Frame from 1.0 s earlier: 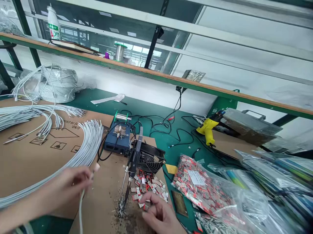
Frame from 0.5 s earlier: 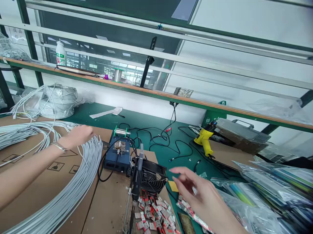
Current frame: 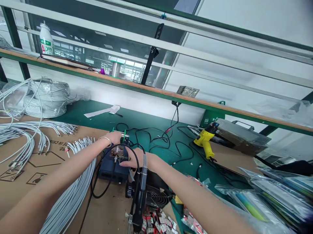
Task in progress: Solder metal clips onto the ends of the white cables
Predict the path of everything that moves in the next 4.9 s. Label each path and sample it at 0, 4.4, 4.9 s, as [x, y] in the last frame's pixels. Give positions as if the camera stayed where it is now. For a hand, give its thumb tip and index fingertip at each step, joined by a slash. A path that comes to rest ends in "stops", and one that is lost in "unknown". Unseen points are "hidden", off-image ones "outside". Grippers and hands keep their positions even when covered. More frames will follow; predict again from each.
right hand: [120, 165]/[122, 151] [126, 157]/[126, 152] [125, 157]/[125, 153]

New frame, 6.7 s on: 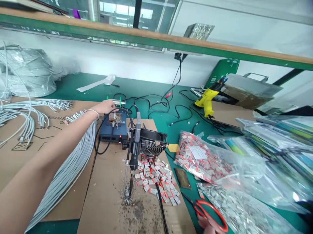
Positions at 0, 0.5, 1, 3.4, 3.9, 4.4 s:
white cable: hidden hidden hidden hidden [59, 142] outside
left hand: [117, 110]/[115, 108] [116, 110]/[115, 108] [118, 112]/[112, 113] [88, 121]/[81, 126] [72, 128]/[70, 125] [68, 169]/[77, 162]

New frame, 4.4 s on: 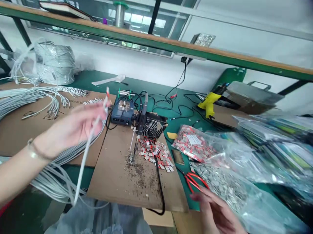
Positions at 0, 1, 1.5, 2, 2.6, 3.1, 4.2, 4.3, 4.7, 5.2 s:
white cable: [86, 155] [106, 188] [107, 183] [109, 180] [109, 180] [110, 179] [108, 183] stops
small metal clip with red end: [108, 95] [140, 163] [137, 157] stops
left hand: [103, 113]/[109, 109] [135, 165]/[131, 171] [133, 158]/[130, 165] [134, 159]/[130, 164] [134, 158]/[131, 164] [134, 158]/[130, 163] [132, 159]/[129, 165] stops

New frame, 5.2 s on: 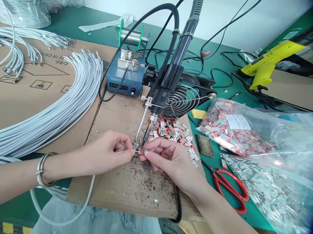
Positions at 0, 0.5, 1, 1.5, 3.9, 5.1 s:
white cable: [89, 195] [89, 196] [90, 195] [88, 198] [79, 207] [89, 198]
left hand: [134, 153]/[130, 159] [135, 155]/[129, 160] [133, 155]/[129, 160] [133, 154]/[129, 160] [130, 165]/[122, 169] [137, 151]/[130, 159]

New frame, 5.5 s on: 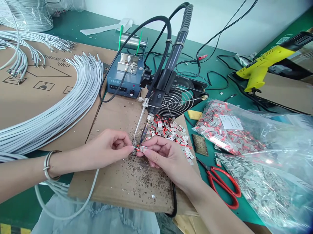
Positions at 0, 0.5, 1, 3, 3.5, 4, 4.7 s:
white cable: hidden hidden hidden [15, 150] [8, 92] outside outside
left hand: [135, 149]/[129, 156] [134, 149]/[129, 156] [133, 149]/[128, 156] [34, 120]/[27, 129] outside/[30, 117] unknown

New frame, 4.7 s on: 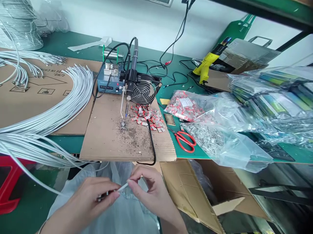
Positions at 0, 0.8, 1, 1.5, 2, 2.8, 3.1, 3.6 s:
white cable: [54, 191] [53, 191] [53, 187] [53, 189] [53, 186] [45, 194] [47, 188] [47, 192]
right hand: [127, 182]/[128, 190] [123, 185]/[123, 189] [124, 182]/[127, 188] [124, 185]/[124, 178] [121, 183]/[126, 188] [122, 177]/[127, 183] [130, 171]/[133, 180] [123, 178]/[125, 180]

